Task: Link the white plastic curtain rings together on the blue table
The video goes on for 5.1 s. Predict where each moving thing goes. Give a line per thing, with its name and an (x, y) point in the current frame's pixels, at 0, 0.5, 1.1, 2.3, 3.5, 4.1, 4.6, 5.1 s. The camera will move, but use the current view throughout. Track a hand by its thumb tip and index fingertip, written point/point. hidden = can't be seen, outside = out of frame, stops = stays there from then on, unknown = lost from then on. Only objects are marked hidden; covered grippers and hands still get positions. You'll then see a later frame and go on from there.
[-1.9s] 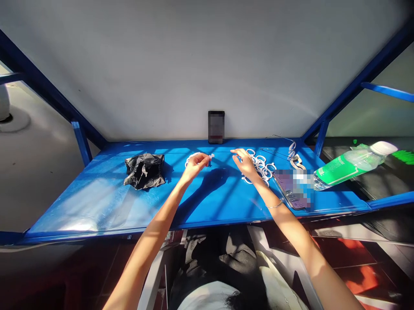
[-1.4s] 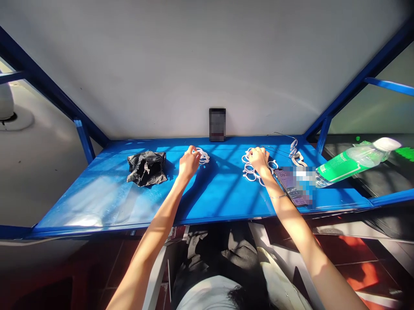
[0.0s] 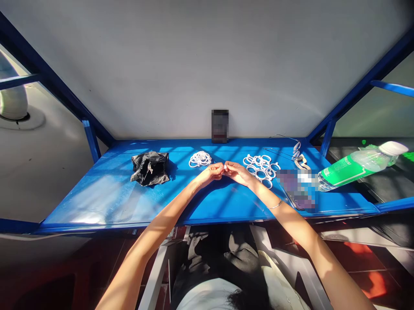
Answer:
white plastic curtain ring: (224, 168) (222, 164) (201, 154) hidden hidden hidden hidden hidden
white plastic curtain ring: hidden hidden hidden (224, 166) (226, 169) (199, 151) (201, 155) hidden
white plastic curtain ring: hidden hidden hidden (246, 161) (246, 161) (246, 160) (238, 160) (221, 163)
left hand: (225, 167)/(220, 172) (222, 163)/(217, 169) (201, 155)/(201, 156) (224, 164)/(221, 170) (223, 167)/(220, 171) (204, 154)/(203, 157) (203, 156)/(201, 156) (222, 162)/(220, 165)
right hand: (226, 164)/(226, 171) (227, 161)/(224, 166) (245, 155)/(249, 162) (226, 166)/(224, 169) (230, 164)/(234, 171) (240, 160)/(243, 161) (237, 160)/(237, 165) (224, 170)/(221, 172)

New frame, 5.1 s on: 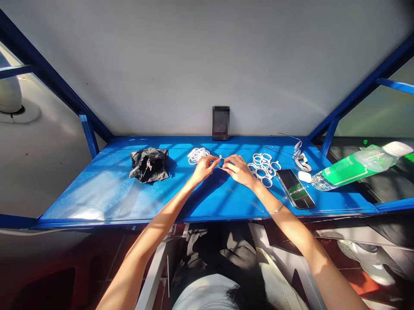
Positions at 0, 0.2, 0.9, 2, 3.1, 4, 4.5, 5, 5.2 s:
white plastic curtain ring: (222, 161) (221, 161) (225, 166) (228, 168) (200, 153) hidden hidden hidden hidden
white plastic curtain ring: hidden hidden hidden hidden hidden (229, 159) (222, 164) (224, 166) (225, 171)
left hand: (223, 160)/(221, 163) (224, 161)/(221, 164) (226, 165)/(220, 172) (225, 166)/(220, 171) (201, 153)/(201, 154) (226, 163)/(227, 165) (223, 161)/(220, 163) (228, 166)/(223, 167) (229, 168)/(225, 172)
right hand: (224, 168)/(222, 170) (225, 166)/(222, 161) (227, 166)/(231, 172) (234, 165)/(236, 169) (255, 161)/(253, 159) (234, 157)/(233, 153) (225, 166)/(221, 165) (225, 164)/(224, 170) (225, 165)/(227, 173)

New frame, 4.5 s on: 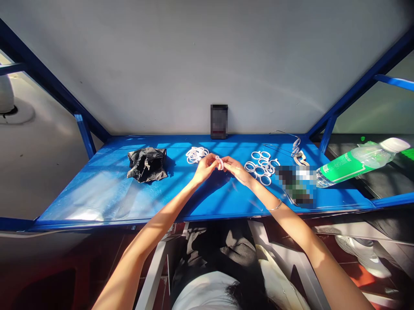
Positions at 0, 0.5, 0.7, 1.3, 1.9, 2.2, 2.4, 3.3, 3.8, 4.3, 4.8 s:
white plastic curtain ring: (220, 163) (222, 164) (223, 169) (224, 165) (223, 163) (202, 146) (197, 145) hidden hidden hidden hidden
left hand: (221, 159)/(219, 161) (226, 164)/(222, 166) (227, 167)/(223, 170) (224, 165)/(220, 171) (223, 161)/(220, 169) (208, 150)/(208, 154) (199, 150)/(201, 153) (218, 160)/(219, 157) (227, 164)/(226, 170) (224, 160)/(225, 172) (227, 166)/(228, 174)
right hand: (223, 164)/(220, 163) (224, 162)/(223, 168) (223, 163)/(225, 171) (225, 163)/(231, 170) (228, 158)/(229, 166) (242, 155)/(239, 151) (255, 155)/(254, 152) (230, 160)/(229, 162) (228, 161)/(225, 162) (228, 161)/(225, 161) (225, 163)/(226, 167)

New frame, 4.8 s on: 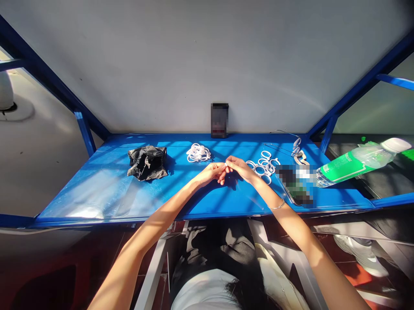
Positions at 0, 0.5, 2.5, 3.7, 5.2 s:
white plastic curtain ring: (226, 165) (224, 165) (228, 171) (199, 147) hidden
white plastic curtain ring: hidden hidden hidden (254, 155) (226, 167)
left hand: (228, 165)/(229, 173) (228, 163)/(227, 174) (225, 170)/(220, 176) (201, 151)/(203, 148) (227, 164)/(224, 174)
right hand: (226, 162)/(226, 166) (225, 163)/(225, 168) (233, 162)/(239, 173) (257, 158)/(253, 157) (226, 165)/(226, 170)

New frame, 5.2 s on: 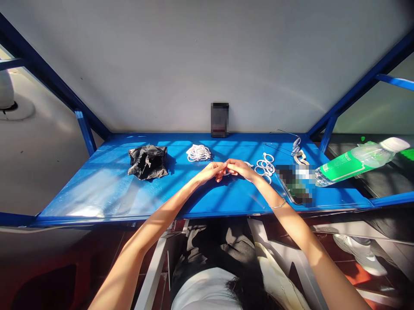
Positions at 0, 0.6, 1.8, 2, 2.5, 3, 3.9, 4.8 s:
white plastic curtain ring: (226, 166) (227, 167) (200, 146) (200, 146) hidden hidden hidden hidden
white plastic curtain ring: (247, 166) (247, 166) (241, 165) (234, 163) (229, 164) (223, 164) (226, 166) (227, 161)
left hand: (228, 163)/(224, 173) (229, 165)/(222, 174) (200, 149)/(203, 149) (201, 149)/(203, 149) (216, 158)/(220, 155) (226, 162)/(226, 165) (226, 160)/(225, 170) (222, 159)/(222, 166)
right hand: (226, 164)/(226, 169) (228, 164)/(233, 170) (235, 167)/(238, 167) (232, 168)/(233, 167) (228, 169)/(231, 169) (227, 165)/(227, 167) (226, 162)/(233, 168) (230, 157)/(230, 166)

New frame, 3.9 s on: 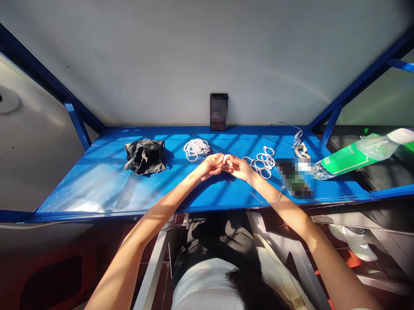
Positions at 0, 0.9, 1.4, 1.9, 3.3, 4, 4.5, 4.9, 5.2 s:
white plastic curtain ring: (225, 160) (226, 155) (195, 136) (198, 144) hidden hidden hidden hidden hidden
white plastic curtain ring: hidden hidden (267, 148) (257, 152) (227, 161) (227, 162) (224, 158) (208, 157) (203, 160)
left hand: (225, 154)/(224, 164) (221, 154)/(221, 160) (201, 140)/(202, 142) (201, 143)/(200, 145) (228, 158)/(226, 165) (227, 165)/(227, 168) (227, 160)/(223, 166) (211, 159)/(209, 162) (206, 162)/(204, 163)
right hand: (225, 156)/(232, 163) (229, 150)/(230, 160) (267, 145)/(264, 146) (257, 153)/(258, 156) (228, 158)/(229, 164) (230, 158)/(237, 165) (233, 157)/(227, 151) (241, 161)/(237, 160) (237, 159)/(237, 159)

